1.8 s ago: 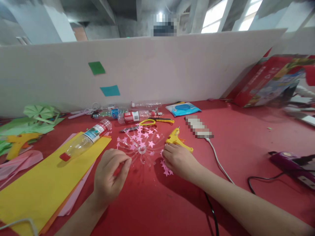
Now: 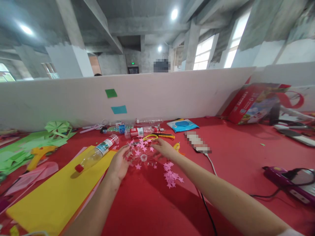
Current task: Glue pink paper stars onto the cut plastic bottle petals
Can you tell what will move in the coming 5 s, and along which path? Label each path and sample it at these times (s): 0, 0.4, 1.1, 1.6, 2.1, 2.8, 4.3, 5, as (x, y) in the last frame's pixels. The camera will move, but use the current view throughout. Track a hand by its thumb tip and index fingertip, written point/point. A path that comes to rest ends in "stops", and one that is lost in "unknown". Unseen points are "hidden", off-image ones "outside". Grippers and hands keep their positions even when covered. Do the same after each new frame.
yellow hot glue gun: (176, 147) (172, 153) (182, 141) (172, 165) (171, 165) (172, 166) (172, 153) (168, 151)
pink paper star: hidden hidden (143, 160) (142, 161) (144, 160) (144, 161) (150, 165) (154, 172)
left hand: (130, 147)/(128, 146) (123, 147)/(121, 145) (142, 160)/(141, 163) (141, 161)/(141, 167) (142, 162)/(144, 166) (142, 162)/(144, 166) (147, 164)/(147, 173) (154, 172)/(152, 177)
right hand: (150, 145)/(151, 143) (169, 148)/(169, 142) (181, 146)/(175, 148) (169, 179)/(165, 180) (169, 176)/(160, 172) (168, 177)/(161, 175) (175, 158)/(176, 157) (161, 175)/(156, 176)

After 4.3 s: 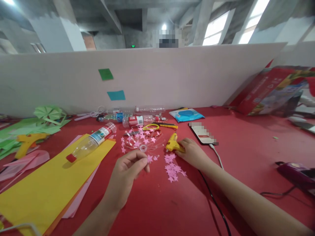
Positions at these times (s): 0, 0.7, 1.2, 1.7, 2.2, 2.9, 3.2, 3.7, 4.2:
pink paper star: (149, 159) (154, 166) (156, 154) (152, 159) (151, 159) (149, 159) stops
left hand: (146, 158)/(146, 167) (154, 166)/(152, 173) (133, 154)/(137, 152) (144, 159)/(148, 152) (144, 161)/(149, 158) (144, 160)/(148, 158) (144, 159)/(149, 159) (144, 160)/(148, 160) (143, 158)/(146, 160)
right hand: (177, 149)/(178, 148) (162, 170)/(157, 171) (159, 151)/(158, 157) (155, 160)/(154, 164) (154, 159)/(153, 164) (152, 157)/(151, 161) stops

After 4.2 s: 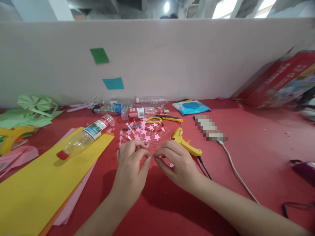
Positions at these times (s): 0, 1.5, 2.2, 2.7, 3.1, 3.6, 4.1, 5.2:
pink paper star: hidden hidden hidden hidden hidden hidden (169, 153) (168, 173)
left hand: (146, 156)/(150, 159) (145, 153)/(148, 157) (146, 154)/(150, 151) (140, 152)/(146, 149) (140, 153)/(140, 158) (141, 161)/(142, 170) (163, 178)/(159, 187) (171, 176)/(165, 188)
right hand: (158, 155)/(155, 160) (156, 155)/(153, 158) (156, 155)/(153, 159) (151, 163)/(150, 156) (170, 142)/(167, 143) (179, 151)/(173, 153) (173, 155)/(173, 158) (165, 167)/(183, 176)

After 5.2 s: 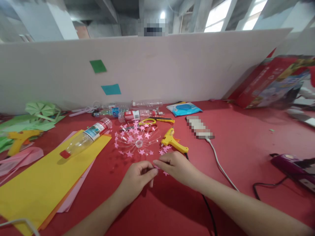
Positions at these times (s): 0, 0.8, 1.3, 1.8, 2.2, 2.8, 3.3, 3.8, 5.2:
yellow hot glue gun: (171, 140) (169, 138) (181, 125) (163, 155) (163, 155) (163, 155) (163, 154) (173, 146) (175, 136)
pink paper star: (157, 167) (143, 158) (134, 148) (132, 149) (132, 149) (133, 149) (133, 149) (134, 151) (155, 157)
left hand: (158, 169)/(154, 179) (140, 161)/(140, 166) (132, 151)/(132, 156) (132, 150)/(131, 155) (132, 151)/(131, 156) (132, 151)/(131, 155) (132, 151)/(131, 155) (131, 156)/(133, 157) (142, 157)/(143, 156)
right hand: (154, 162)/(169, 169) (171, 144)/(176, 144) (179, 134)/(172, 135) (159, 162)/(160, 166) (158, 161)/(157, 163) (158, 162)/(160, 169) (157, 162)/(154, 162) (165, 152)/(167, 152) (161, 157)/(159, 161)

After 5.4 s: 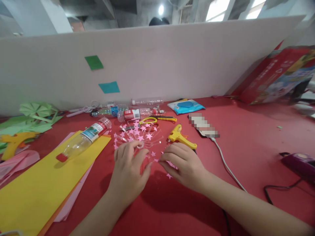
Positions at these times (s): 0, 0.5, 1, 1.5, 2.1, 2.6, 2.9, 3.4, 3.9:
pink paper star: (156, 160) (154, 158) (154, 159) (154, 158) (153, 156) stops
left hand: (145, 159)/(147, 151) (149, 157)/(152, 153) (148, 159)/(152, 157) (149, 159)/(152, 159) (148, 157)/(150, 159) (148, 155)/(151, 157) (149, 154)/(150, 157) (149, 153)/(150, 156) (147, 153)/(149, 152)
right hand: (161, 159)/(161, 163) (160, 157)/(159, 162) (158, 157)/(158, 163) (159, 155)/(157, 159) (157, 156)/(156, 160) (158, 155)/(155, 158) (158, 155)/(155, 158) (159, 154)/(154, 156) (160, 154)/(153, 154)

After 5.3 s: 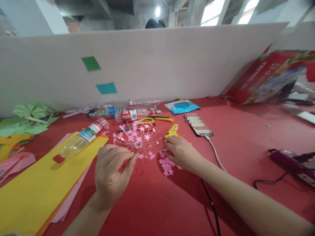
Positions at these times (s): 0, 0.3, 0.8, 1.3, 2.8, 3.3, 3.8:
yellow hot glue gun: (173, 133) (173, 133) (173, 133) (173, 133) (171, 145) (166, 156) (165, 155)
pink paper star: hidden hidden (162, 156) (154, 163) (128, 145) (131, 147) (131, 148)
left hand: (134, 154)/(135, 159) (156, 179)/(151, 191) (157, 173)/(155, 180) (154, 163)/(156, 175) (126, 147)/(129, 153) (128, 149)/(131, 154) (129, 149)/(131, 155)
right hand: (164, 151)/(165, 151) (160, 151)/(165, 155) (164, 149)/(165, 151) (159, 169)/(155, 171) (166, 155)/(162, 155) (160, 164)/(162, 168) (160, 164)/(159, 169)

